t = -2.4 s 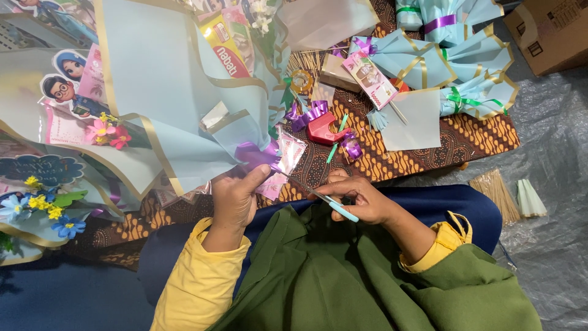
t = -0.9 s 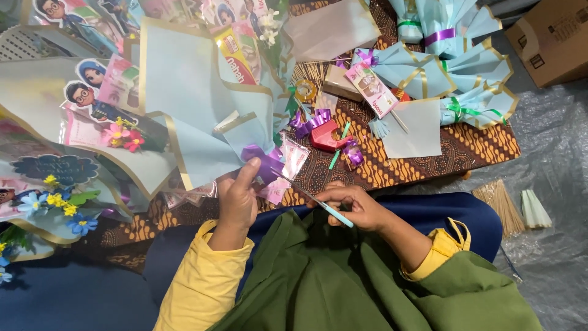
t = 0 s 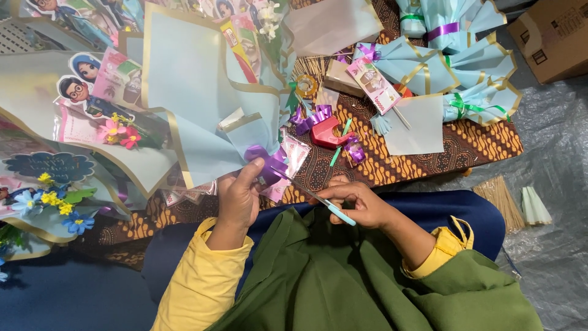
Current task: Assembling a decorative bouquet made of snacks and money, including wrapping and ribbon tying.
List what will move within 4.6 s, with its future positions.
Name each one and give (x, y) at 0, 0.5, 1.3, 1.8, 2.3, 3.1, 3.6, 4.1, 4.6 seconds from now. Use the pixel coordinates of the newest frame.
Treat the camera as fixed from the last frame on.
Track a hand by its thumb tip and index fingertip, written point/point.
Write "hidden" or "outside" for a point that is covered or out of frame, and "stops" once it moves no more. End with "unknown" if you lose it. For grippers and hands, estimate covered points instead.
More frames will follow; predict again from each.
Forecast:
light blue gold-edged paper wrap with purple ribbon: (214, 109) (179, 122) (174, 129) stops
left hand: (264, 159)/(257, 149) (248, 159)/(250, 155) (249, 161)/(249, 151) stops
right hand: (327, 219)/(318, 199) (327, 225)/(316, 206) (326, 226)/(311, 208) (322, 221)/(306, 202) stops

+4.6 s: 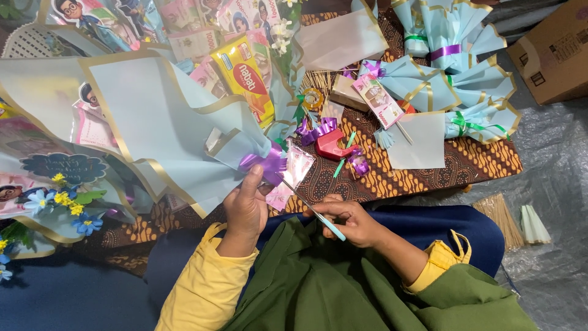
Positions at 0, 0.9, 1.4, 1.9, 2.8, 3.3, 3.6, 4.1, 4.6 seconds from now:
left hand: (259, 170)/(259, 160) (262, 166)/(265, 159) (263, 167)/(269, 163) (263, 169)/(268, 167) (263, 165)/(268, 160) (264, 166)/(267, 157) (265, 166)/(269, 163) (265, 167)/(270, 168) (260, 166)/(265, 161)

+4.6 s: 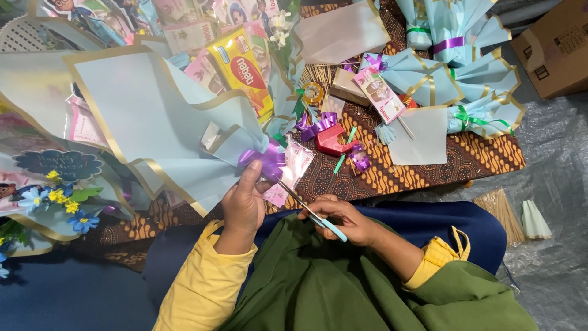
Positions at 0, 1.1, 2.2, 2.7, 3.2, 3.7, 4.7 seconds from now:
light blue gold-edged paper wrap with purple ribbon: (182, 131) (187, 129) (188, 129) (187, 130) (190, 130) (177, 135) (247, 132)
scissors with light blue handles: (311, 213) (310, 212) (309, 213) (309, 213) (310, 214) (306, 220) (355, 164)
left hand: (258, 162)/(263, 158) (264, 162)/(269, 161) (264, 161)/(268, 157) (264, 160)/(268, 156) (266, 164)/(271, 163) (258, 165)/(263, 159) (304, 154)/(312, 151)
right hand: (320, 232)/(301, 213) (319, 233)/(303, 210) (317, 231)/(304, 213) (316, 232)/(303, 212) (317, 235)/(303, 217) (311, 243)/(305, 218) (348, 171)/(340, 174)

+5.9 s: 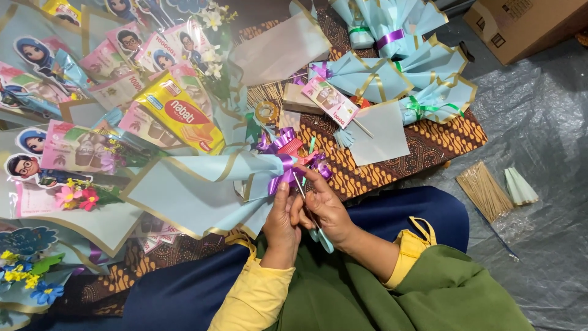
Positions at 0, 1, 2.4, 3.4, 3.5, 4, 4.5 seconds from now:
light blue gold-edged paper wrap with purple ribbon: (210, 190) (190, 202) (196, 204) (196, 200) (190, 200) (195, 204) (202, 205)
scissors with light blue handles: (309, 210) (328, 211) (318, 229) (328, 213) (329, 211) (319, 229) (321, 230)
left hand: (282, 183)/(295, 208) (281, 172)/(282, 164) (270, 179)/(296, 206) (276, 173)/(288, 172) (280, 175)/(283, 169) (281, 186)/(298, 203) (288, 184)/(301, 197)
right hand: (308, 192)/(296, 165) (324, 166)/(323, 142) (303, 193)/(294, 169) (320, 170)/(317, 147) (325, 164)/(324, 139) (302, 192)/(292, 166) (302, 187)/(294, 166)

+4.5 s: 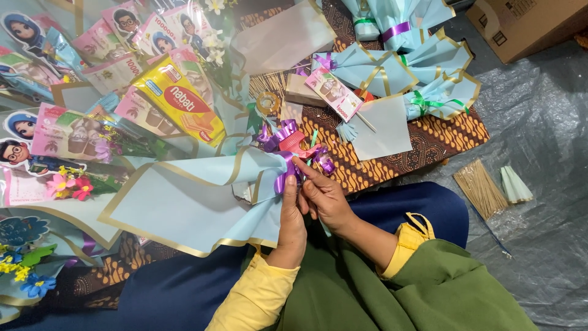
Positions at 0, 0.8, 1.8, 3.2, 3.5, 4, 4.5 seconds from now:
light blue gold-edged paper wrap with purple ribbon: (202, 198) (196, 193) (202, 194) (158, 130) (187, 121) (239, 118) (260, 120)
scissors with light blue handles: (323, 225) (329, 227) (328, 229) (306, 290) (325, 296) (351, 262) (346, 242)
left hand: (290, 179)/(303, 192) (283, 177)/(306, 207) (285, 180)/(305, 193) (243, 163)/(245, 193) (254, 163)/(232, 145) (274, 172)/(242, 211) (287, 176)/(246, 201)
right hand: (306, 181)/(297, 160) (304, 186)/(296, 156) (303, 191)/(294, 162) (301, 298)/(283, 293) (332, 289)/(319, 295) (354, 280)/(338, 259) (356, 266)/(337, 233)

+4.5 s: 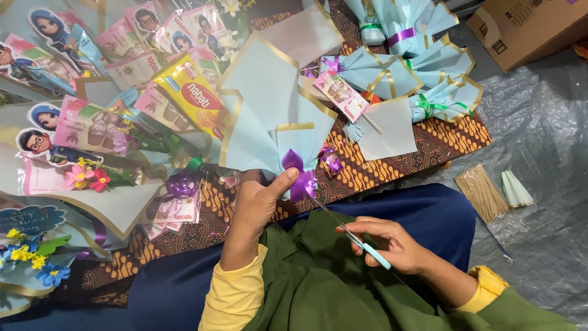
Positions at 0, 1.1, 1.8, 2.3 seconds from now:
left hand: (297, 170)/(257, 193) (300, 167)/(296, 171) (300, 168)/(297, 159) (300, 167)/(291, 153)

